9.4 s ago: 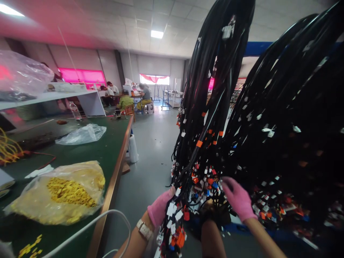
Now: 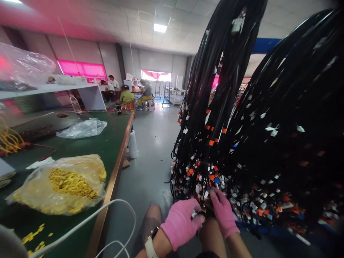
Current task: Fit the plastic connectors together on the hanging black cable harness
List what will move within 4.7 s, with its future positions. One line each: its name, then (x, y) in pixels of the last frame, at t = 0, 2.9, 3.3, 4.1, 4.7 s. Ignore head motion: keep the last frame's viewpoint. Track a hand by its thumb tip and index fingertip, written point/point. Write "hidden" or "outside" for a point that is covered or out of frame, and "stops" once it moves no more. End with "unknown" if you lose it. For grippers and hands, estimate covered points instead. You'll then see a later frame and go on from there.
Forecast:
right hand: (211, 191)/(209, 189) (199, 206)/(194, 201) (198, 207)/(192, 205) (198, 213)/(191, 206) (199, 216)/(191, 207)

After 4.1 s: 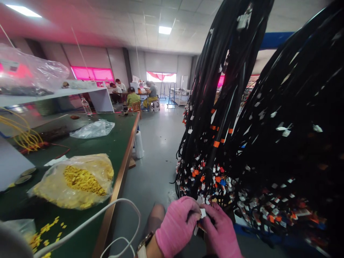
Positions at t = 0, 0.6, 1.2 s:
left hand: (197, 213)/(202, 219) (199, 223)/(204, 211) (198, 231)/(210, 217)
right hand: (203, 214)/(196, 208) (204, 217)/(196, 208) (207, 225)/(195, 209)

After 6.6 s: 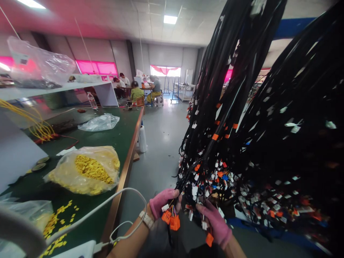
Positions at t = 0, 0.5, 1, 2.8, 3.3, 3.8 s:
left hand: (178, 191)/(180, 203) (178, 190)/(180, 201) (180, 190)/(181, 201) (188, 200)/(186, 207) (185, 194)/(185, 200) (175, 186)/(170, 195)
right hand: (199, 204)/(195, 198) (199, 204)/(196, 200) (201, 217)/(200, 214) (216, 212)/(212, 208) (211, 212)/(209, 210) unknown

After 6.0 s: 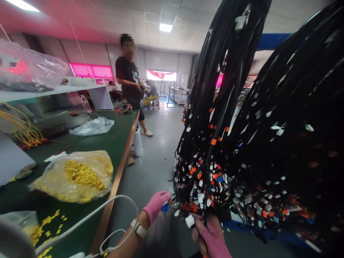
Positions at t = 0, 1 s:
left hand: (173, 194)/(168, 200) (203, 191)/(201, 178)

